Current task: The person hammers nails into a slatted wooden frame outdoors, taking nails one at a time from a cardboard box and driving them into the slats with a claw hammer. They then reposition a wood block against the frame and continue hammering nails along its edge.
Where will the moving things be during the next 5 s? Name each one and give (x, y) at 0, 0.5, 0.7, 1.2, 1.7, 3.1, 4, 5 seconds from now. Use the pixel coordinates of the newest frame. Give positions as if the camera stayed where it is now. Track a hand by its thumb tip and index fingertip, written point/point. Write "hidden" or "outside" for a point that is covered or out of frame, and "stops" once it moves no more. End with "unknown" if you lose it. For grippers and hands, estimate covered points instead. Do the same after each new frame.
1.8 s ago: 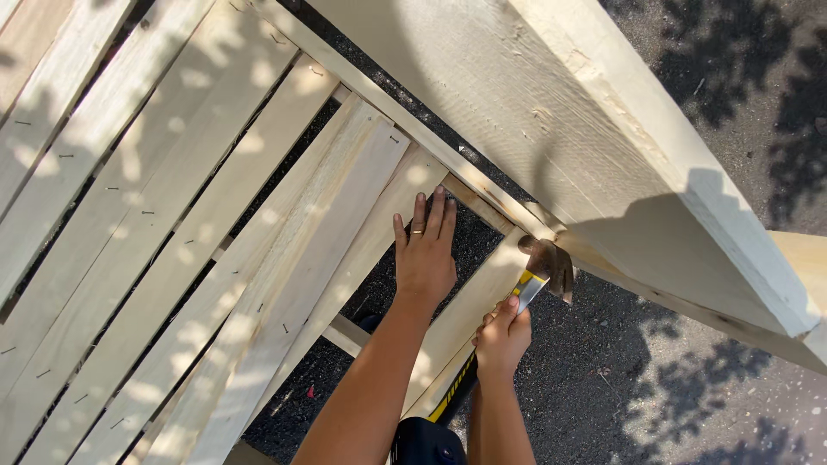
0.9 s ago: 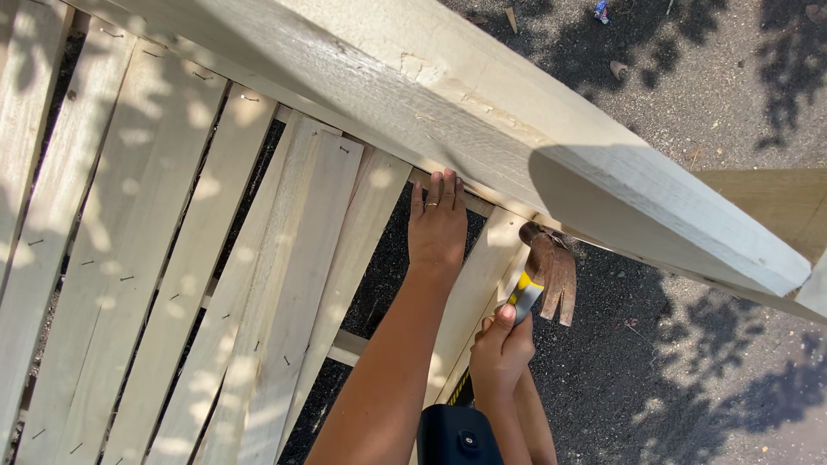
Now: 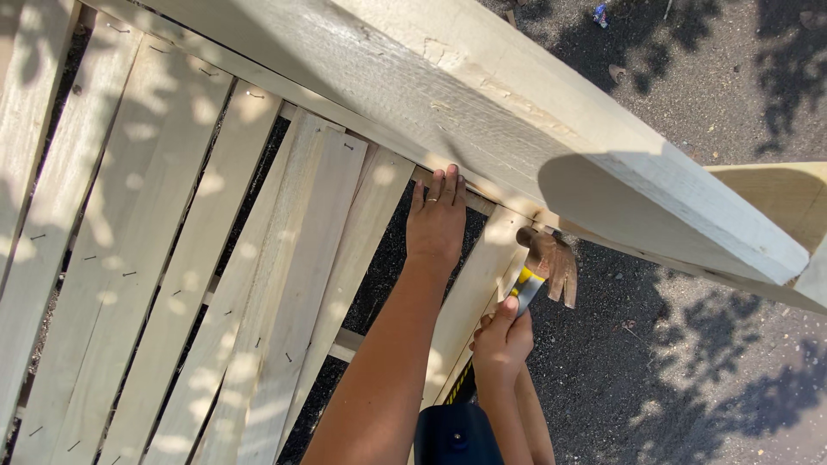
claw hammer with yellow, gray and black handle: (514, 307) (516, 308) (506, 296) (506, 291) (496, 309) (473, 280) (527, 315) (543, 336)
left hand: (456, 208)/(459, 176) (454, 209)/(460, 173) (455, 213)/(461, 176) (462, 207)/(466, 168) (448, 255)/(439, 233) (435, 336)/(417, 329) (422, 340)/(410, 337) (418, 342)/(407, 339)
right hand: (510, 296)/(495, 310) (514, 297)/(499, 312) (504, 282)/(495, 294) (507, 273)/(495, 294) (505, 289)/(485, 310) (461, 291)/(473, 274) (515, 330)/(514, 317) (526, 350)/(523, 337)

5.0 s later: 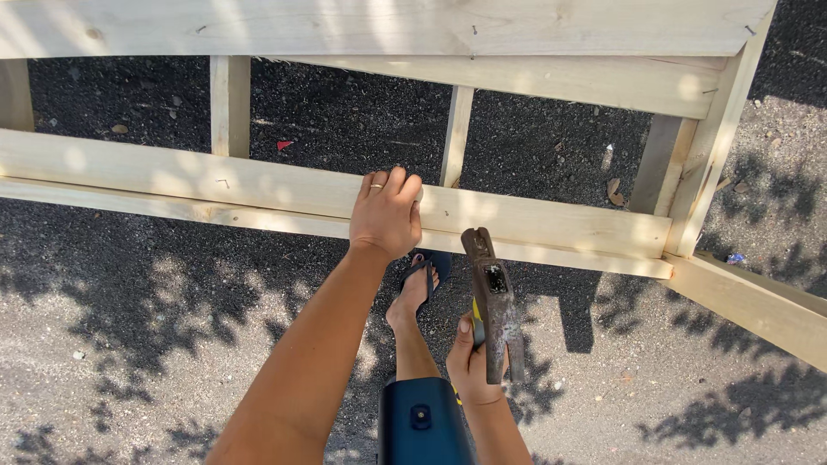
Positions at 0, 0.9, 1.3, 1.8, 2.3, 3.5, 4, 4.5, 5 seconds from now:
claw hammer with yellow, gray and black handle: (486, 323) (467, 280) (471, 272) (481, 284) (442, 260) (343, 93) stops
left hand: (413, 206)/(414, 193) (415, 206)/(414, 188) (417, 205)/(416, 188) (422, 210)/(420, 194) (390, 211)/(391, 177) (294, 218)/(283, 169) (291, 239)/(289, 167) (278, 222)/(279, 158) (289, 226)/(286, 155)
right hand: (462, 313)/(464, 307) (455, 275)/(465, 281) (460, 267)/(470, 282) (467, 271)/(476, 284) (433, 263)/(446, 266) (314, 177)/(343, 124) (305, 244)/(320, 171) (301, 231)/(314, 163) (293, 222)/(314, 159)

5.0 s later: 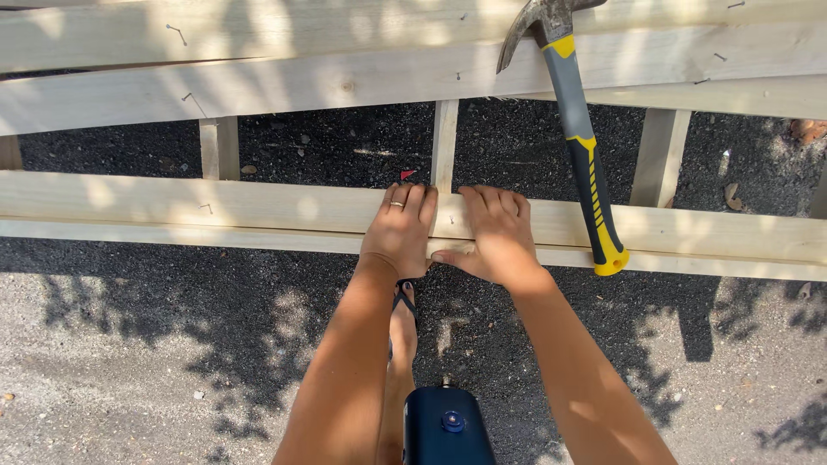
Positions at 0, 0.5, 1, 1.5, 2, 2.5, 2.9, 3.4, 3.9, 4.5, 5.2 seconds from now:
claw hammer with yellow, gray and black handle: (578, 127) (578, 127) (578, 127) (566, 153) (465, 374) (333, 315) (366, 405) (344, 455) (419, 385) (628, 296) (599, 205)
left hand: (426, 254)/(430, 185) (434, 215)/(421, 181) (418, 210)/(415, 199) (409, 223)/(409, 208) (393, 213)/(391, 191) (351, 180)/(374, 172) (346, 183)/(373, 172) (352, 198)/(382, 186) (375, 224)/(403, 197) (437, 296)/(422, 210) (452, 273)/(441, 211)
right hand: (443, 250)/(466, 187) (476, 205)/(479, 190) (465, 212)/(471, 191) (538, 191)/(565, 202) (432, 366)/(423, 350) (336, 319)/(317, 301) (359, 391)/(354, 371) (363, 446)/(355, 434) (434, 377)/(409, 370) (607, 297)/(597, 314) (562, 213)/(579, 224)

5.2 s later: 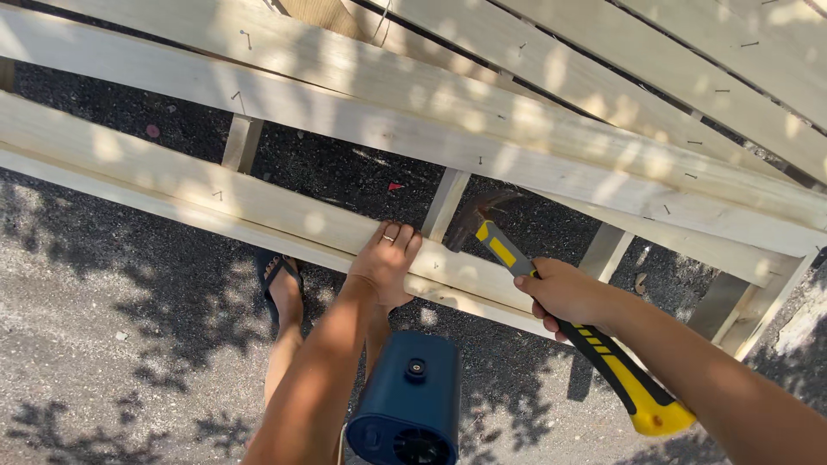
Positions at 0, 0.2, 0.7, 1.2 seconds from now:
claw hammer with yellow, gray and black handle: (549, 297) (573, 275) (553, 282) (552, 286)
right hand: (517, 278)/(527, 290) (532, 267)/(548, 281) (526, 274)/(538, 286) (524, 278)/(537, 288)

